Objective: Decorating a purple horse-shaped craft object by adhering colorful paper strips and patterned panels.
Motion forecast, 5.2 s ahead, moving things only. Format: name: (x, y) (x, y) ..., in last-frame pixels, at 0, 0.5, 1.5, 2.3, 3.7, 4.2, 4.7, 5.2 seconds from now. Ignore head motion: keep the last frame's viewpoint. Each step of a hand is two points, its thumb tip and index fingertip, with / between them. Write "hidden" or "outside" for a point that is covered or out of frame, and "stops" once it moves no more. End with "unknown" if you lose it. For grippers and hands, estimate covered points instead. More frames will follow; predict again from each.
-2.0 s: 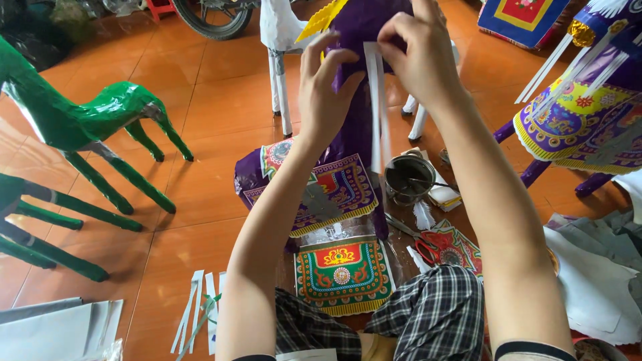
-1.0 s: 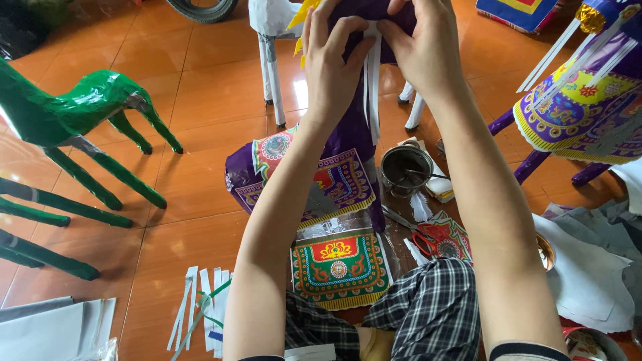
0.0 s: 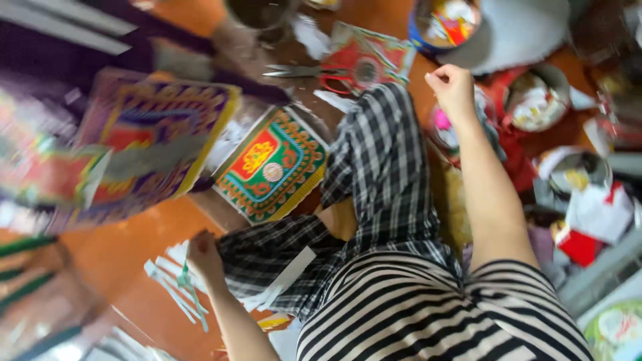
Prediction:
small colorful paper cutout: hidden hidden hidden hidden (242, 14) (248, 34) (199, 78) outside
grey-blue scalloped paper cutouts: hidden (473, 134) (483, 128) (480, 131) (452, 128) stops
left hand: (210, 237)/(205, 231) (205, 238)/(207, 239) (205, 236)/(208, 235) (206, 232)/(206, 232) (284, 165)/(290, 160) (277, 160)/(279, 155) (244, 106)/(209, 90) outside
right hand: (429, 76)/(431, 79) (495, 105)/(494, 109) (448, 135)/(458, 128) (460, 134)/(458, 136) (247, 12)/(252, 13) (247, 35)/(251, 29) (229, 96)/(215, 83) outside

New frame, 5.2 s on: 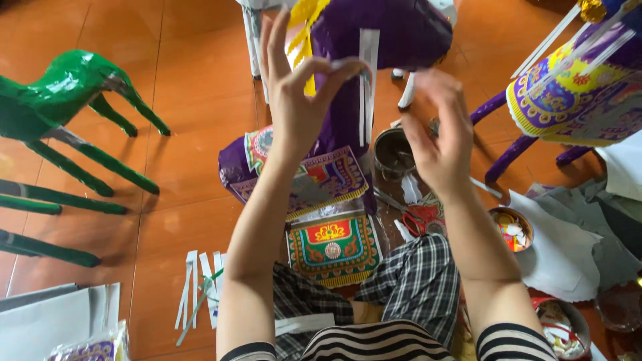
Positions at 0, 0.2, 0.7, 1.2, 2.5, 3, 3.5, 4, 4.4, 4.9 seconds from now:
purple paper horse: (331, 125) (331, 125) (331, 125) (331, 125) (345, 95) (327, 128) (270, 110) stops
small colorful paper cutout: (351, 68) (366, 32) (362, 36) (366, 43) hidden hidden hidden hidden hidden hidden
round blue tin of paper ornaments: (512, 231) (512, 231) (512, 231) (512, 231) (512, 231) (512, 231) (512, 231) (519, 212) (489, 186) (487, 192)
yellow and purple patterned panel with white back: (562, 251) (562, 251) (562, 251) (562, 251) (562, 251) (562, 251) (562, 251) (562, 251) (562, 251) (569, 216)
left hand: (359, 69)/(334, 80) (355, 39)/(338, 48) (350, 40)/outside (344, 49)/outside (309, 204)/(298, 197) (301, 201)/(292, 196) (290, 230)/(281, 219) (286, 234)/(283, 232) (301, 241)/(299, 235) (307, 240)/(305, 235)
right hand: (401, 112)/(414, 78) (369, 77)/outside (368, 41)/outside (394, 67)/outside (345, 162)/(350, 161) (349, 182)/(356, 167) (429, 221)/(432, 224) (527, 233)/(527, 242) (493, 202)/(495, 202) (489, 223)/(507, 218)

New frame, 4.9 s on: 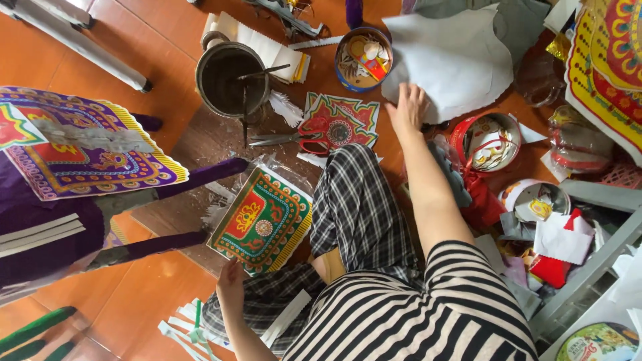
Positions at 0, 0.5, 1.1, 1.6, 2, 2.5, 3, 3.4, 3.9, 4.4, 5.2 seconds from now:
yellow and purple patterned panel with white back: (448, 62) (430, 67) (270, 213) (265, 222) (264, 226) (275, 219) (278, 224) (278, 226) (288, 215) (281, 220) (276, 213)
thin dark glue stick: (245, 118) (245, 118) (243, 131) (242, 141) (241, 148) (287, 206) (261, 212) (255, 219) (224, 268) (227, 256) (246, 283)
left hand: (240, 266)/(236, 259) (240, 262)/(235, 254) (256, 245)/(250, 237) (250, 256)/(237, 248) (251, 267)/(225, 251) (257, 267)/(237, 248) (262, 272)/(247, 248) (260, 273)/(246, 251) (266, 252)/(253, 249) (259, 259)/(261, 250) (244, 245)/(250, 250)
right hand: (387, 103)/(399, 86) (430, 93)/(427, 92) (248, 186)/(250, 183) (288, 134)/(279, 122) (272, 149)/(270, 155) (325, 198)/(314, 192) (312, 215)/(296, 199) (298, 218)/(285, 206) (274, 253)/(261, 251) (281, 244)/(264, 240) (295, 274)/(282, 270)

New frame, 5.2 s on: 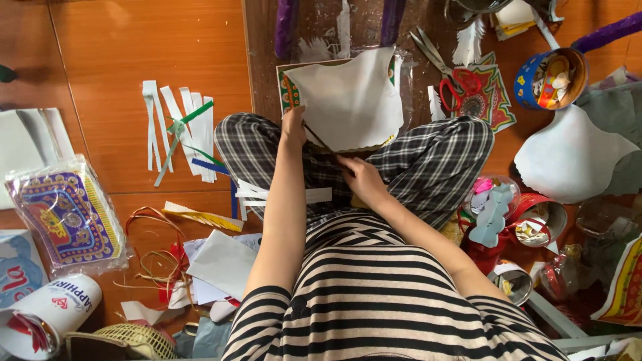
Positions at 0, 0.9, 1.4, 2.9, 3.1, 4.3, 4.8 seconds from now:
yellow and purple patterned panel with white back: (346, 102) (346, 103) (347, 101) (379, 104) (369, 107) outside outside
left hand: (305, 99)/(295, 106) (308, 120)/(299, 98) (309, 126)/(300, 100) (349, 120)/(345, 91) (373, 125)/(354, 97) outside outside
right hand: (343, 172)/(335, 157) (452, 84)/(443, 84) (457, 102)/(459, 99) (351, 60)/(363, 53) (365, 63)/(370, 59) outside outside

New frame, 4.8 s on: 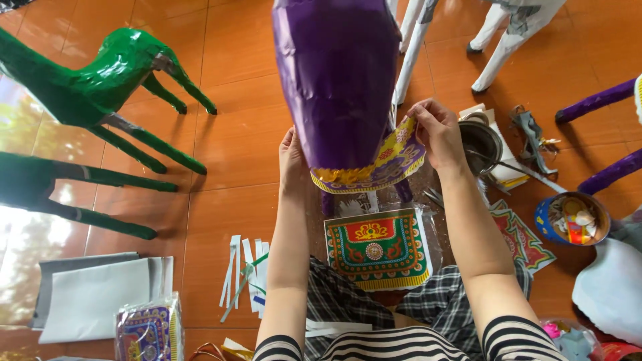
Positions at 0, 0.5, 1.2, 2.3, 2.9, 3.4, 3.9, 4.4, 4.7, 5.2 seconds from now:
white paper tassel strip: hidden (342, 80) (342, 80) (342, 80) (342, 80) (342, 80) (342, 80) (384, 70) (409, 64) (416, 44)
white paper tassel strip: hidden hidden hidden hidden hidden hidden hidden hidden (306, 80) (304, 64)
yellow and purple patterned panel with white back: (376, 168) (392, 150) (397, 148) (358, 148) (340, 163) (345, 152) (342, 163) (362, 147) stops
left hand: (294, 126)/(300, 130) (306, 126)/(308, 128) (276, 186)/(274, 185) (300, 180)/(297, 175) (348, 216)/(353, 211) (379, 186)/(382, 177) (388, 204)/(383, 199) (323, 169)/(318, 154) (336, 97)/(321, 69) (316, 80)/(321, 71)
right hand: (415, 107)/(408, 111) (388, 100)/(388, 98) (396, 92)/(395, 93) (394, 144)/(393, 133) (364, 151)/(372, 135) (374, 158)/(377, 152) (379, 163)/(382, 158) (411, 166)/(412, 157) (393, 72)/(404, 54) (414, 50)/(415, 46)

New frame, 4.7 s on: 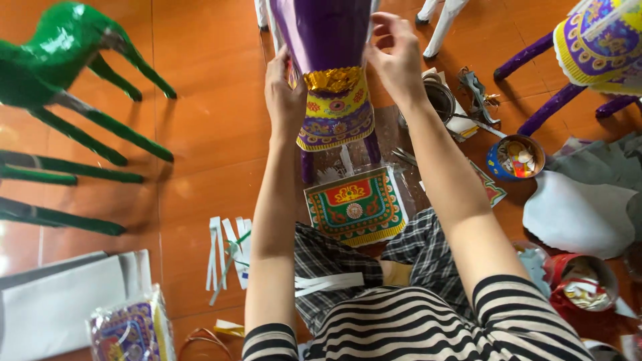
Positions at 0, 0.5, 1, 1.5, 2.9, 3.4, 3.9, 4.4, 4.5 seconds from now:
purple paper horse: (331, 65) (331, 65) (331, 65) (300, 81) (306, 83) (320, 79) (331, 78) (301, 93) (297, 91)
white paper tassel strip: (371, 25) (373, 13) (362, 46) hidden hidden hidden hidden hidden hidden
white paper tassel strip: (278, 40) (274, 24) (283, 67) (283, 67) (283, 67) (283, 67) (283, 67) hidden hidden
yellow and purple patterned panel with white back: (336, 118) (336, 118) (336, 118) (323, 120) (328, 121) (345, 127) (338, 120) (326, 138) (329, 138)
left hand: (304, 72)/(287, 44) (283, 56)/(287, 47) (290, 103)/(253, 78) (306, 149)/(311, 151) (307, 143)/(296, 138) (301, 144)/(294, 138) (301, 148)/(292, 140) (305, 147)/(275, 129) (320, 139)/(277, 117)
right hand: (357, 37)/(365, 21) (372, 20)/(372, 16) (377, 78)/(382, 64) (329, 104)/(373, 66) (311, 171)/(305, 140) (304, 161)/(296, 135) (294, 145)/(293, 130) (356, 181)/(360, 182) (338, 178)/(337, 173)

